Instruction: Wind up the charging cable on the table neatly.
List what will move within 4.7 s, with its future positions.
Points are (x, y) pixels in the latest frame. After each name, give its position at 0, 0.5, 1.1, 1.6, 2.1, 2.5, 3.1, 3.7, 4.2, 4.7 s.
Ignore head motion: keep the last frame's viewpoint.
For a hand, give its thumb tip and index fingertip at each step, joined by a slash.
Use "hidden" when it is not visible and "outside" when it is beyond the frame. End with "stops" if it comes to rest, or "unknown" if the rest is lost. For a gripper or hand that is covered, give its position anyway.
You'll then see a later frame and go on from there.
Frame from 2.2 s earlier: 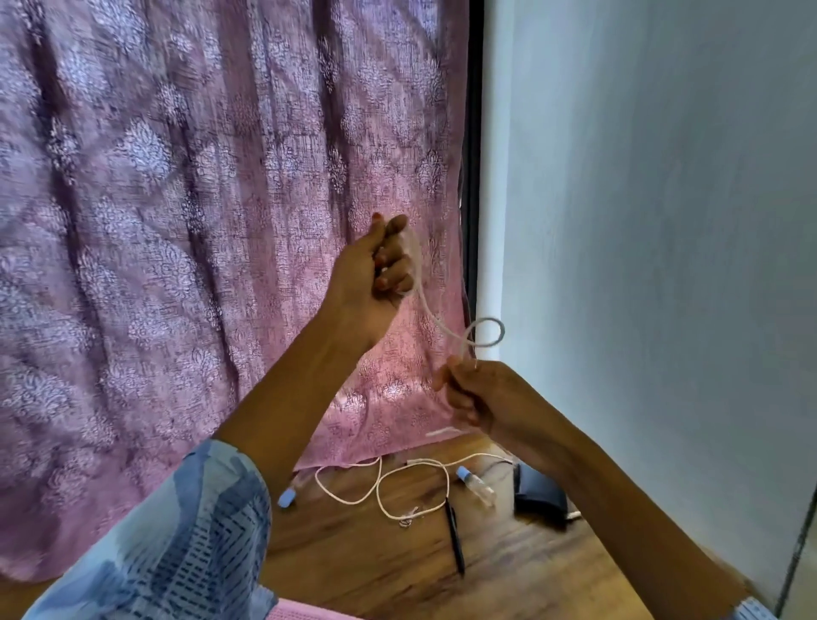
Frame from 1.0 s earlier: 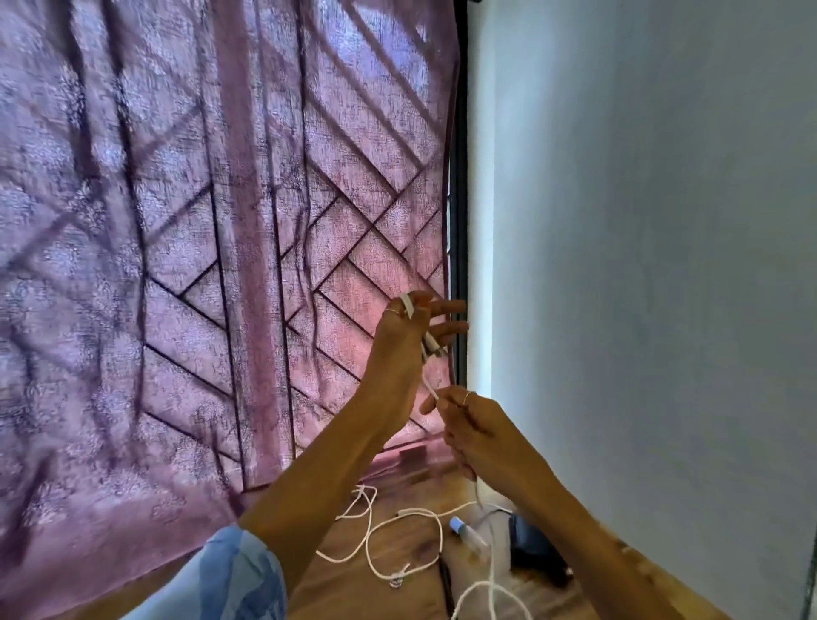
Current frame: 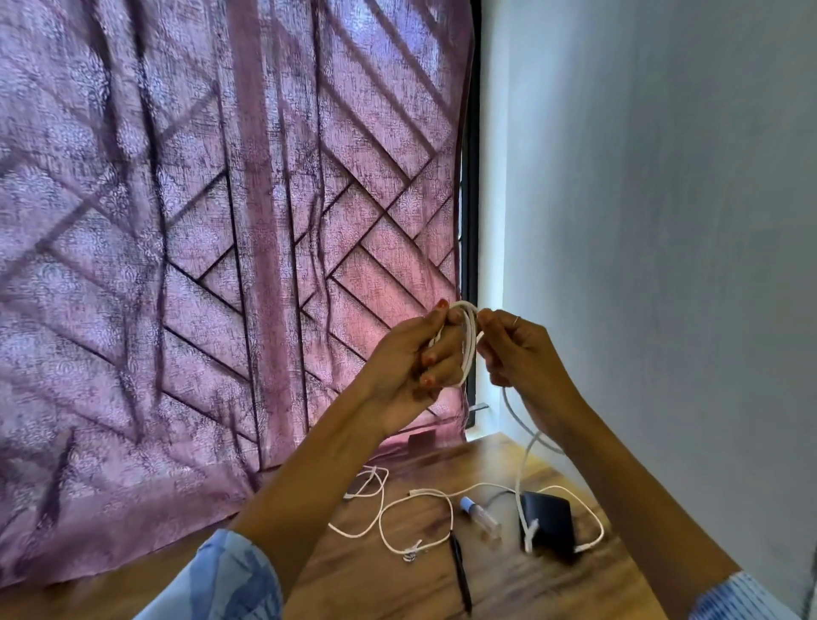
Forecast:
white charging cable: (465, 339) (440, 330) (479, 404) (480, 388) (452, 350) (450, 336) (492, 397) (490, 393) (486, 386) (489, 392)
left hand: (449, 304)/(462, 323) (444, 312)/(460, 302) (480, 380)/(462, 382) (475, 370)/(467, 416) (466, 334)/(483, 321) (471, 355)/(489, 348) (483, 391)/(479, 438) (475, 350)/(492, 392) (460, 337)/(473, 374) (468, 344)/(474, 380)
right hand: (480, 310)/(471, 340) (432, 398)/(440, 420) (471, 409)/(492, 406) (501, 361)/(507, 378) (463, 385)/(450, 393) (458, 413)/(451, 432) (550, 379)/(519, 368) (505, 364)/(494, 370) (484, 373)/(466, 380) (494, 386)/(480, 381)

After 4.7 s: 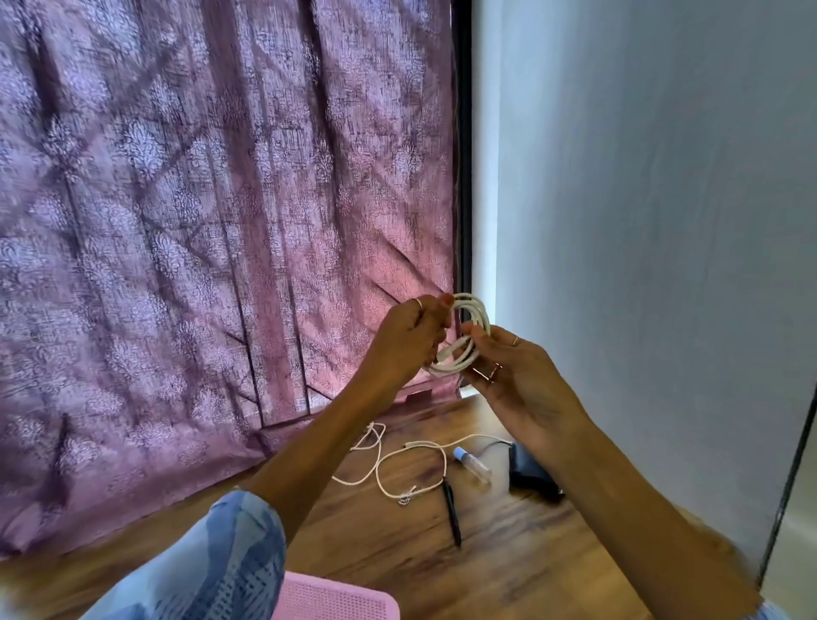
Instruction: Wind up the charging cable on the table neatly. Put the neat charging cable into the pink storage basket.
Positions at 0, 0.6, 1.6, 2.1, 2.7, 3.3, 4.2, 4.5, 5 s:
white charging cable: (463, 336) (445, 369) (284, 607) outside outside outside outside outside hidden
white charging cable: (425, 463) (425, 463) (425, 463) (425, 463) (425, 463) (425, 463) (421, 460) (421, 444) (440, 366)
left hand: (446, 293)/(451, 328) (442, 330)/(451, 366) (262, 570)/(264, 591) outside (292, 599)/(294, 569) (362, 498)/(350, 489) (392, 458)/(379, 459) (382, 451)/(371, 457) (382, 343)/(358, 329)
right hand: (469, 331)/(456, 328) (452, 357)/(439, 349) outside/(279, 584) outside (292, 611)/(298, 592) (399, 486)/(406, 490) (437, 442)/(437, 438) (421, 419)/(430, 419) (402, 325)/(397, 328)

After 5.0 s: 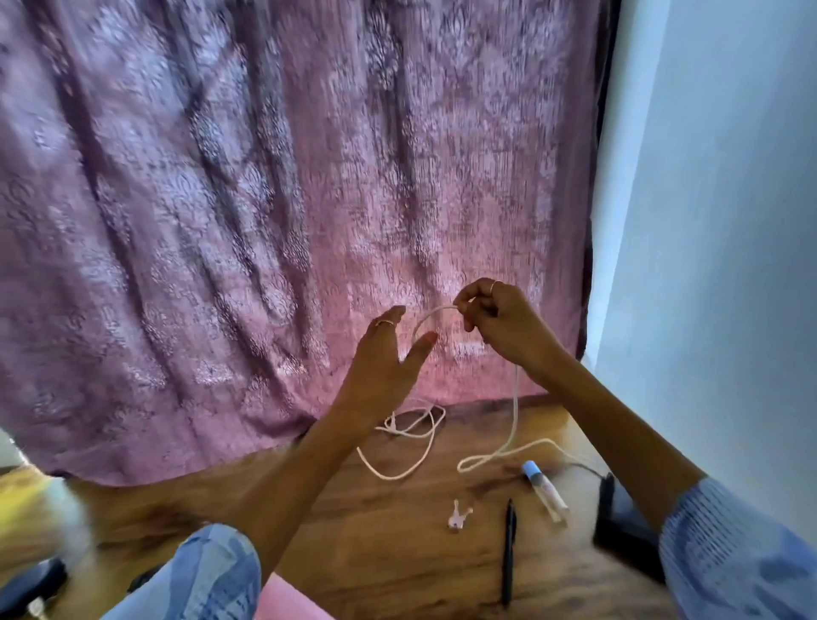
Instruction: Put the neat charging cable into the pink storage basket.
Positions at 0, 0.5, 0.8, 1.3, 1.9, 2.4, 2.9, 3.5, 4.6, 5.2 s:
white charging cable: (513, 371) (495, 290) (460, 271) (444, 234) (442, 225) (419, 200) (383, 178) (409, 236) (411, 238) (423, 246)
left hand: (430, 329)/(405, 304) (465, 227)/(501, 216) (451, 205)/(433, 130) (441, 250)/(460, 244) (430, 201)/(454, 255) (400, 132)/(437, 105) (404, 184)/(420, 130) (403, 188)/(438, 254) (410, 209)/(429, 254) (425, 182)/(427, 240)
right hand: (465, 305)/(457, 308) (501, 290)/(478, 295) (467, 323)/(450, 318) (441, 273)/(438, 268) (466, 181)/(479, 173) (440, 229)/(421, 235) (404, 248)/(398, 247) (408, 186)/(424, 189) (412, 237)/(422, 235) (436, 189)/(439, 233)

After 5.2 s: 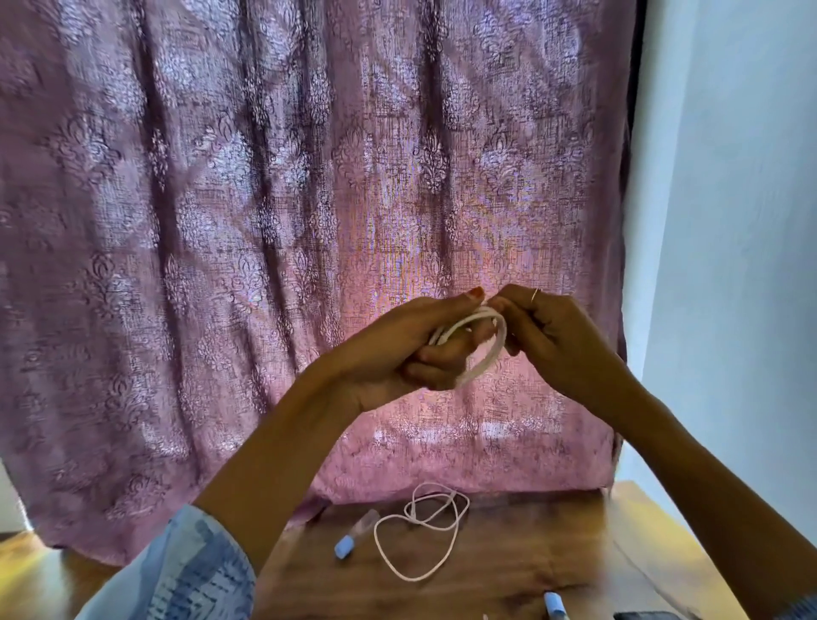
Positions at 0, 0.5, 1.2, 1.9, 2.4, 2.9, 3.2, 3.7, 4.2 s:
white charging cable: (475, 343) (448, 272) (479, 349) (496, 322) (552, 342) (589, 396) (608, 442) (579, 444) (547, 399)
left hand: (484, 289)/(486, 342) (476, 271)/(485, 277) (476, 307)/(490, 376) (472, 243)/(530, 308) (521, 269)/(559, 309) (556, 333)/(587, 371) (596, 382)/(602, 419) (555, 394)/(576, 431) (518, 364)/(531, 369)
right hand: (493, 295)/(491, 332) (465, 366)/(453, 354) (503, 330)/(498, 327) (532, 311)/(512, 304) (528, 409)/(510, 425) (622, 400)/(585, 385) (608, 442)/(571, 442) (611, 437)/(578, 422) (552, 393)/(536, 388)

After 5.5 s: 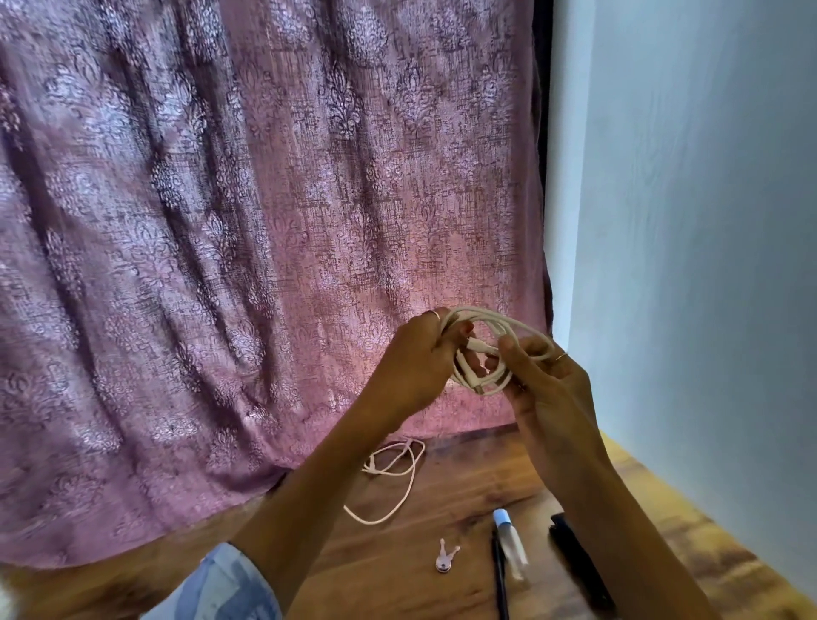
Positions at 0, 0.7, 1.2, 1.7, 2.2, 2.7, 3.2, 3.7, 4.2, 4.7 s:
white charging cable: (485, 349) (459, 352) (450, 352) (420, 353) (384, 385) (388, 420) (281, 613) outside outside outside
left hand: (466, 320)/(473, 343) (447, 336)/(462, 348) (442, 336)/(455, 352) (402, 333)/(420, 342) (367, 367)/(381, 377) (377, 412)/(385, 427) (275, 615)/outside outside outside outside
right hand: (507, 340)/(492, 341) (470, 358)/(461, 347) (458, 374)/(447, 354) (488, 413)/(477, 396) (440, 463)/(425, 446) (367, 487)/(347, 469) outside/(264, 593) outside outside outside

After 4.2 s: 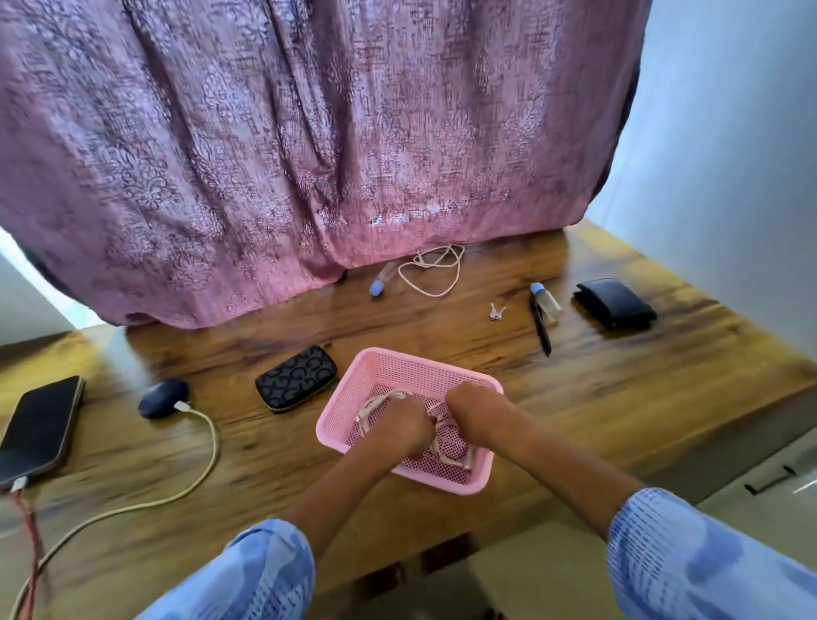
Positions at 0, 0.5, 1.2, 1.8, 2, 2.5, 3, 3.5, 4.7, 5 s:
white charging cable: (433, 268) (433, 268) (433, 268) (431, 272) (442, 281) (467, 260) (471, 116) (532, 53) (605, 20) (626, 19)
left hand: (428, 417)/(423, 429) (438, 343)/(425, 363) (440, 270)/(432, 280) (422, 271)/(417, 284) (416, 272)/(414, 283) (438, 219)/(440, 240) (439, 156)/(437, 175) (435, 131)/(429, 162) (537, 45)/(540, 83) (519, 108)/(508, 140)
right hand: (461, 413)/(454, 407) (451, 358)/(444, 358) (468, 286)/(466, 286) (448, 273)/(440, 274) (454, 284)/(440, 288) (456, 204)/(445, 205) (526, 68)/(515, 73) outside (614, 24)/(603, 63) (662, 23)/(647, 64)

